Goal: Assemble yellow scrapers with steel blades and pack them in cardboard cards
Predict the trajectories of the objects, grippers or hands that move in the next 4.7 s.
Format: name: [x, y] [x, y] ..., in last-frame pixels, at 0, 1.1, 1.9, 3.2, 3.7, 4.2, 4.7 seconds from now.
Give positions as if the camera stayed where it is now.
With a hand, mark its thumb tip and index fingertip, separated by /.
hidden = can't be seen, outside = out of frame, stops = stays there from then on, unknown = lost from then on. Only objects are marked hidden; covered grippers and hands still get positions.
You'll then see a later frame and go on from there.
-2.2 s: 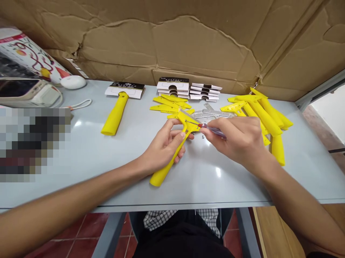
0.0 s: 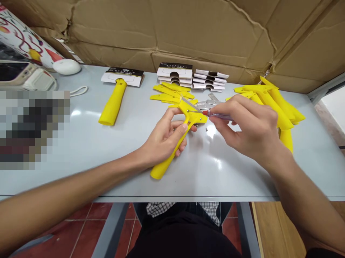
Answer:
small screwdriver with clear handle: [211, 115] [213, 112] [214, 115] [214, 117] [213, 117] [209, 115] [203, 117]
left hand: [193, 124]/[189, 116] [192, 124]/[190, 114] [193, 123]/[194, 122] [193, 124]/[192, 117] [194, 124]/[192, 117] [192, 123]/[192, 117] [195, 126]/[192, 120]
right hand: [214, 113]/[211, 116] [214, 112]/[214, 115] [210, 115]/[214, 117] [211, 117]/[212, 118] [207, 119]/[215, 118] [220, 116]/[211, 129] [211, 121]/[202, 131]

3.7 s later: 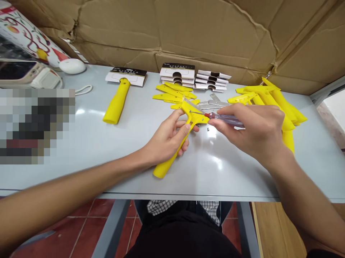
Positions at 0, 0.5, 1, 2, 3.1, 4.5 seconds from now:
small screwdriver with clear handle: [216, 117] [211, 115] [206, 117] [210, 115] [216, 117] [215, 115]
right hand: [209, 119]/[217, 118] [222, 116]/[213, 128] [213, 120]/[204, 131] [221, 118]/[208, 121] [217, 116]/[212, 121] [218, 114]/[213, 120]

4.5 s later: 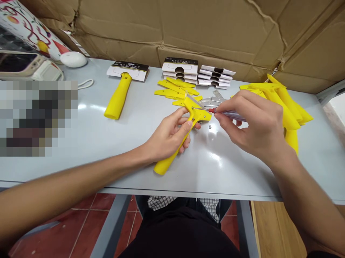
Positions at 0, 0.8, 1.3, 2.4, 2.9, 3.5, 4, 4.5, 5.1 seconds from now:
yellow scraper with steel blade: [183, 134] [183, 134] [183, 134] [183, 134] [183, 135] [184, 134] [175, 117] [177, 114] [187, 128]
small screwdriver with clear handle: [218, 112] [220, 114] [220, 116] [218, 117] [218, 116] [217, 118] [226, 103] [226, 108] [228, 115]
left hand: [197, 121]/[200, 115] [197, 122]/[199, 117] [197, 123]/[199, 116] [197, 121]/[199, 116] [198, 123]/[197, 122] [197, 122]/[198, 117] [188, 106]/[188, 100] [182, 99]/[183, 96] [194, 112]/[188, 100]
right hand: [221, 110]/[216, 117] [216, 114]/[217, 117] [215, 114]/[219, 119] [216, 118]/[217, 119] [214, 118]/[213, 118] [220, 122]/[210, 116] [224, 107]/[212, 104] [226, 109]/[220, 108] [231, 117]/[231, 120]

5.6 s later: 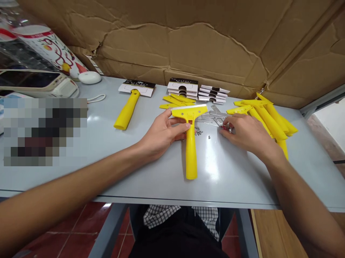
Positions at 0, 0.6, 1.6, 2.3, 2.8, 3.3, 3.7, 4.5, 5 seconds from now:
yellow scraper with steel blade: [190, 138] [197, 139] [207, 141] [210, 142] [210, 144] [209, 144] [209, 145] [209, 144] [232, 118]
small screwdriver with clear handle: [224, 128] [230, 134] [230, 134] [230, 134] [230, 134] [230, 134] [230, 134] hidden hidden
black and white cardboard card: [183, 85] [183, 85] [183, 85] [184, 83] [185, 82] [185, 88] [185, 89] [177, 65] [193, 100]
left hand: [195, 124]/[188, 115] [198, 128]/[189, 119] [181, 109]/[181, 102] unknown
right hand: [224, 126]/[226, 128] [189, 146]/[206, 141] [202, 141]/[198, 135] [199, 145]/[209, 133] [198, 150]/[207, 135] [198, 150]/[206, 135] [198, 151]/[205, 135] [198, 149]/[205, 135] [221, 114]/[234, 114]

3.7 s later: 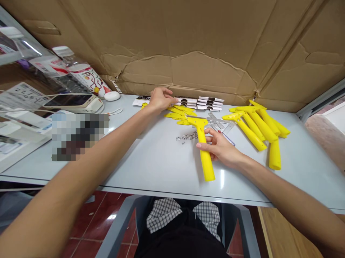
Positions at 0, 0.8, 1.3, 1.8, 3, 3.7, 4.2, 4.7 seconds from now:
yellow scraper with steel blade: [203, 145] [203, 145] [222, 122] [222, 124] [227, 117] [220, 123] stops
black and white cardboard card: [185, 100] [177, 83] [188, 109] [198, 128] [202, 134] [197, 133] stops
left hand: [178, 102]/[173, 95] [175, 91]/[167, 92] [184, 121]/[177, 121] [193, 137]/[185, 134] [192, 138]/[186, 138] [193, 134]/[183, 130] [196, 139]/[186, 126] [200, 148]/[196, 138]
right hand: [193, 150]/[201, 138] [193, 148]/[201, 137] [211, 119]/[225, 119] [211, 120]/[224, 119] [219, 117]/[232, 115] [210, 123]/[216, 121] [204, 140]/[212, 117] [201, 144]/[210, 119]

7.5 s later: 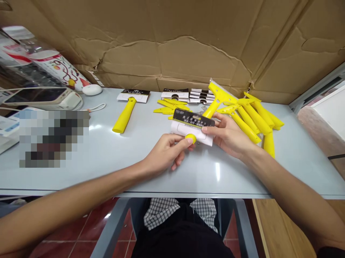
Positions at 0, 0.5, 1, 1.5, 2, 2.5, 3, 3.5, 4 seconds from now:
yellow scraper with steel blade: [210, 112] [196, 127] [199, 132] [196, 137] [192, 132] [187, 134] [190, 143] [196, 154] [206, 168]
small screwdriver with clear handle: hidden hidden hidden hidden hidden hidden hidden [215, 141] [225, 139]
black and white cardboard card: [193, 127] [194, 127] [195, 121] [195, 126] [191, 118] [179, 106] [182, 115] [190, 128] [202, 141]
left hand: [195, 139]/[192, 152] [202, 150]/[195, 152] [201, 162]/[201, 149] [197, 135]/[189, 143] [193, 125]/[186, 130] [178, 111]/[179, 112] [182, 122]/[174, 108] [190, 131]/[187, 130] [200, 144]/[199, 142]
right hand: [202, 130]/[206, 114] [199, 132]/[204, 115] [200, 128]/[201, 119] [195, 131]/[197, 126] [190, 144]/[194, 125] [186, 156]/[189, 126] [183, 153]/[188, 134] [193, 159]/[189, 144] [226, 140]/[223, 137]

